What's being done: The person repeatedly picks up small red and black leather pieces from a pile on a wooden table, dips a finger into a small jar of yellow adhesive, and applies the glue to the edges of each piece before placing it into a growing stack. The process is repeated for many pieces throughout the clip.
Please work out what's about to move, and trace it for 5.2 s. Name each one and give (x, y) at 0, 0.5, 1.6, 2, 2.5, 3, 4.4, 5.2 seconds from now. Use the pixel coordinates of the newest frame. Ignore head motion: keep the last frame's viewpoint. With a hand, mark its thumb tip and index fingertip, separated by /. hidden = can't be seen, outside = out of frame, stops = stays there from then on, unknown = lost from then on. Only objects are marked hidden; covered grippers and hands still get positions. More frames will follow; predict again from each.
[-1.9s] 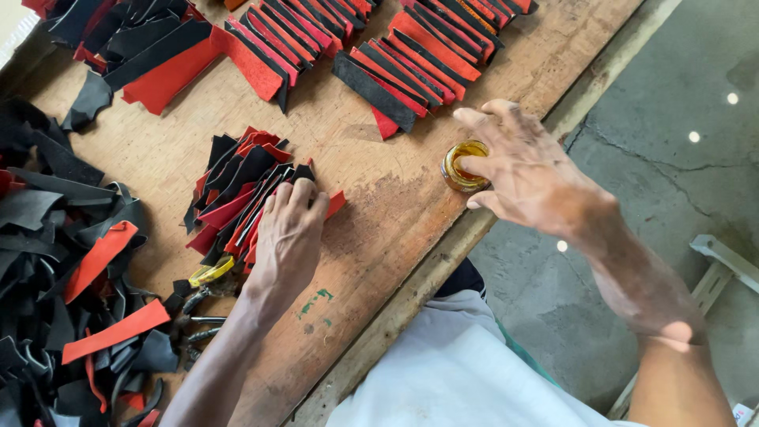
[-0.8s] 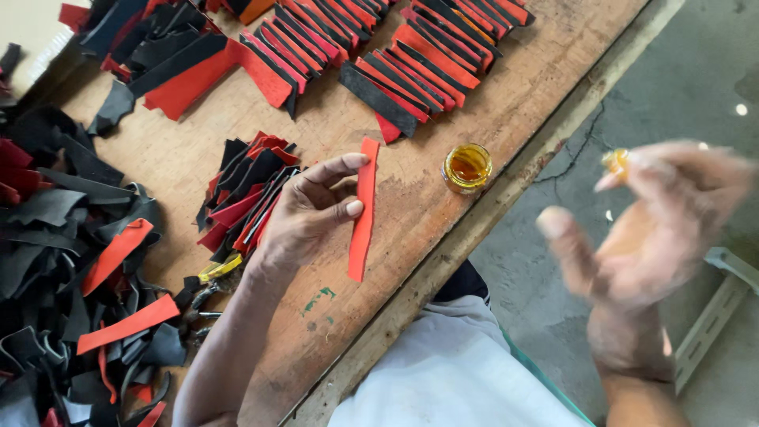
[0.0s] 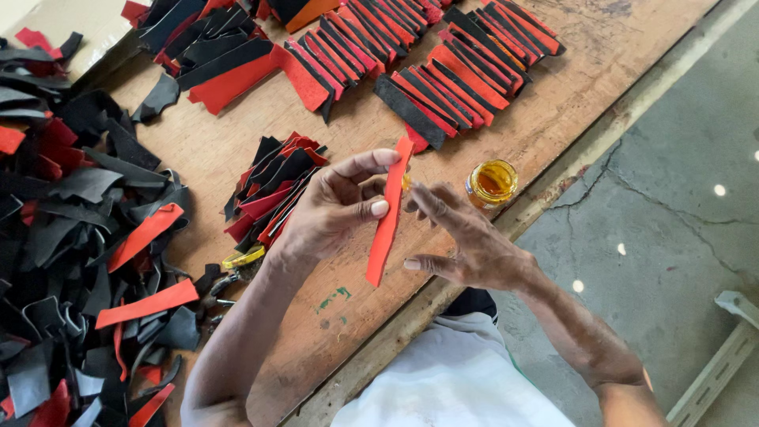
long red leather strip: (390, 211) (376, 185) (390, 220) (398, 233) (418, 139) (421, 107) (410, 112) (410, 112)
wide black leather piece: hidden hidden hidden hidden hidden (341, 225) (337, 211) (382, 210)
left hand: (381, 205)/(393, 158) (369, 184)/(373, 134) (381, 215)/(393, 162) (387, 232)/(403, 169) (416, 160)/(424, 145) (422, 140)/(432, 126) (326, 213)/(330, 196) (375, 213)/(381, 170)
right hand: (410, 271)/(414, 183) (401, 288)/(395, 229) (408, 234)/(411, 178) (451, 198)/(434, 153) (536, 162)/(581, 108) (551, 159)/(593, 101) (500, 225)/(493, 191) (424, 264)/(438, 178)

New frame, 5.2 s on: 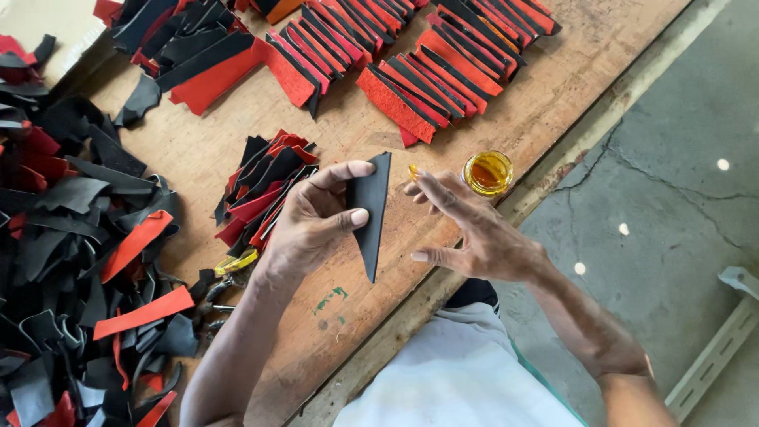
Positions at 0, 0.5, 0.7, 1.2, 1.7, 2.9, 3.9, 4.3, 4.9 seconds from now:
small glass jar of yellow glue: (487, 174) (487, 174) (487, 174) (487, 174) (487, 174) (487, 174) (487, 174) (479, 166) (473, 170)
wide black leather piece: (371, 211) (373, 207) (368, 195) (357, 181) (369, 205) (385, 124) (398, 102) (383, 114) (383, 114)
crimson leather piece: hidden hidden hidden hidden hidden hidden (317, 235) (332, 206) (334, 208)
left hand: (365, 214)/(369, 168) (368, 209)/(374, 163) (361, 199)/(365, 153) (353, 186)/(354, 141) (365, 210)/(370, 162) (378, 153)/(380, 147) (379, 154)/(401, 123) (329, 213)/(327, 188) (313, 222)/(326, 198)
right hand: (418, 261)/(427, 175) (403, 262)/(397, 189) (397, 265)/(384, 215) (388, 277)/(362, 256) (415, 210)/(399, 175) (485, 219)/(491, 177) (507, 215)/(532, 119) (468, 201)/(511, 105) (473, 214)/(487, 180)

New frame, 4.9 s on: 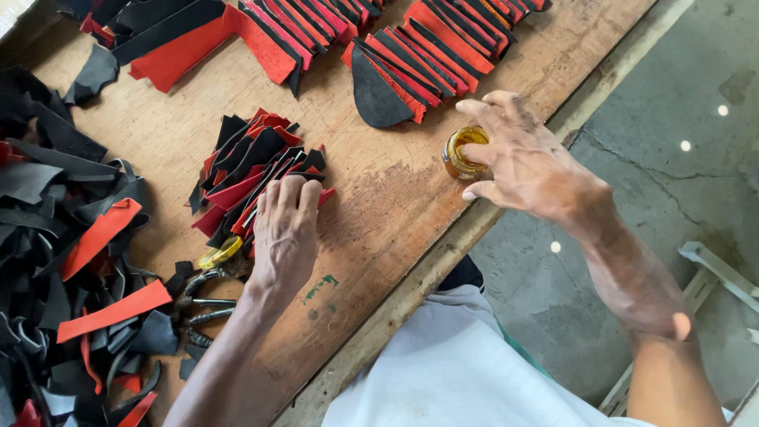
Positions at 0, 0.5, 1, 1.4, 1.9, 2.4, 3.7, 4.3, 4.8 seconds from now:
crimson leather piece: (324, 197) (307, 193) (354, 217) (373, 216) (373, 202) (363, 182) (343, 162) (379, 116) (393, 99)
left hand: (301, 212)/(315, 187) (298, 191)/(287, 177) (344, 219)/(346, 174) (359, 221)/(368, 171) (358, 211)/(362, 154) (353, 194)/(349, 137) (337, 172)/(327, 119) (365, 138)/(371, 133) (383, 130)/(388, 125)
right hand: (467, 201)/(479, 167) (503, 193)/(515, 155) (428, 255)/(436, 184) (403, 257)/(409, 164) (396, 245)/(407, 167) (390, 247)/(373, 227) (387, 258)/(351, 241) (441, 257)/(424, 232) (449, 254)/(438, 223)

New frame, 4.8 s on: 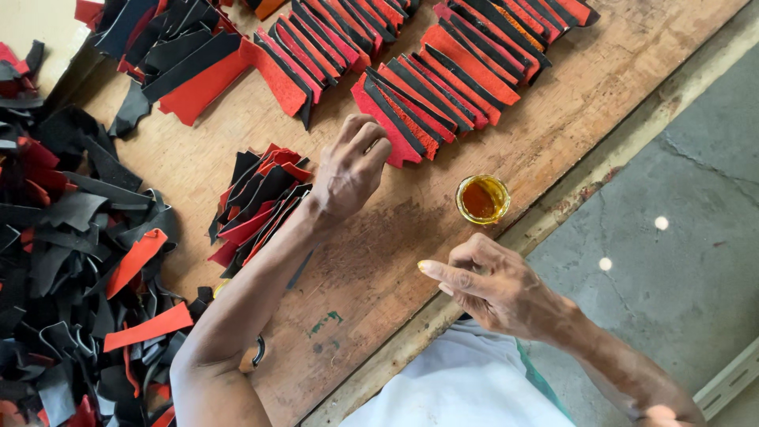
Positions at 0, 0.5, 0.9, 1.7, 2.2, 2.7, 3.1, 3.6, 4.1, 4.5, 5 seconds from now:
narrow black leather strip: (300, 270) (301, 250) (301, 236) (312, 229) (319, 269) (332, 274) (331, 268) (313, 243) (310, 236) (328, 256) (332, 258)
left hand: (381, 155)/(383, 152) (306, 186)/(321, 167) (304, 255)/(293, 227) (296, 253)/(301, 232) (327, 261)/(326, 228) (329, 272)/(336, 223) (327, 269)/(333, 216) (314, 255)/(311, 189) (316, 252)/(306, 180) (329, 274)/(330, 203) (332, 275)/(334, 204)
right hand: (442, 292)/(424, 267) (484, 249)/(476, 193) (487, 250)/(490, 196) (484, 251)/(509, 218) (394, 295)/(386, 240) (381, 299)/(367, 213) (375, 304)/(354, 236) (373, 297)/(338, 280) (380, 269)/(346, 266) (395, 218)/(353, 207) (397, 231)/(366, 219)

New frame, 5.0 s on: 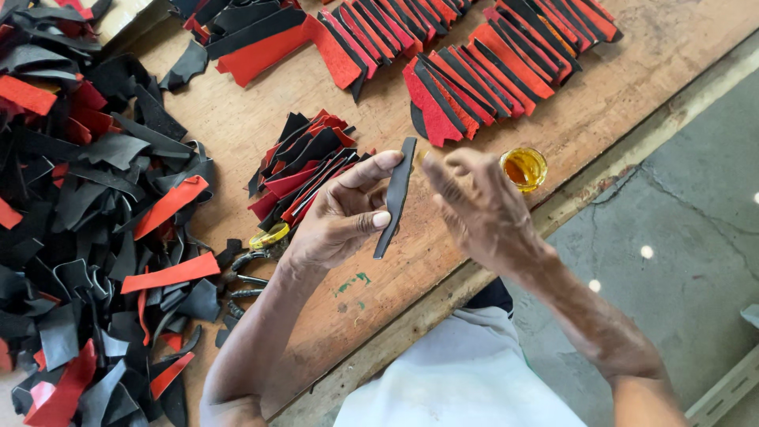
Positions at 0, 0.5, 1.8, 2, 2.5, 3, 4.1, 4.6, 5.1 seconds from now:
narrow black leather strip: (396, 198) (398, 202) (447, 108) (459, 129) (427, 132) (422, 118) stops
short red leather strip: hidden hidden hidden hidden hidden (336, 215) (336, 215) (336, 215) (352, 204)
left hand: (387, 222)/(396, 160) (386, 226)/(399, 164) (439, 147)/(446, 136) (429, 162)/(443, 152) (420, 135)/(397, 91) (414, 110)/(397, 78) (427, 135)/(414, 107) (427, 140)/(415, 108) (326, 227)/(338, 206)
right hand: (437, 205)/(426, 174) (421, 217)/(418, 178) (452, 248)/(483, 198) (452, 230)/(505, 181) (432, 175)/(467, 141) (423, 162)/(457, 126) (428, 239)/(450, 194) (439, 247)/(455, 201) (516, 232)/(521, 184)

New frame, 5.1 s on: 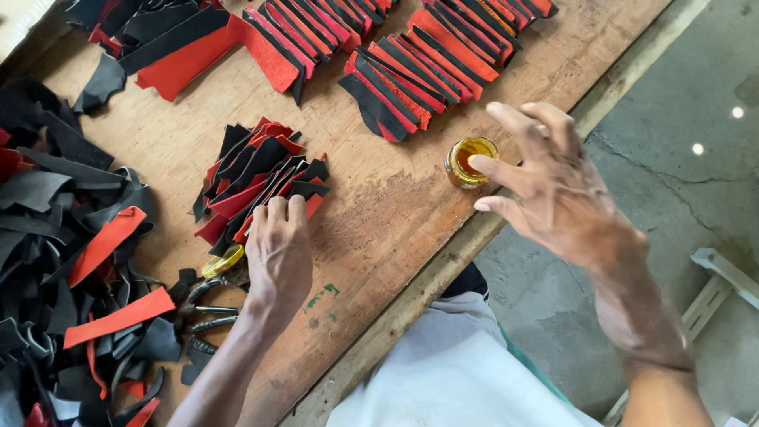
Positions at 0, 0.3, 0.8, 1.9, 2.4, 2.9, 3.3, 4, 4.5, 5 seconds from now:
small glass jar of yellow glue: (471, 163) (471, 163) (471, 163) (471, 163) (471, 163) (471, 163) (471, 163) (471, 163) (471, 163) (453, 158)
short red leather strip: (312, 206) (318, 211) (382, 211) (392, 194) (382, 171) (386, 200) (375, 155) (381, 112) (375, 105) (375, 105)
left hand: (287, 232)/(297, 208) (301, 221)/(305, 212) (376, 220)/(380, 188) (379, 202)/(390, 161) (370, 185)/(376, 141) (374, 212)/(387, 164) (372, 166)/(380, 157) (385, 125)/(398, 113) (316, 199)/(247, 90) (296, 208)/(215, 136)
right hand: (485, 214)/(486, 165) (482, 205)/(483, 174) (496, 209)/(499, 171) (413, 264)/(412, 192) (397, 257)/(389, 203) (425, 180)/(414, 141) (494, 156)/(550, 90) (532, 154)/(573, 97) (475, 202)/(538, 90) (436, 178)/(475, 95)

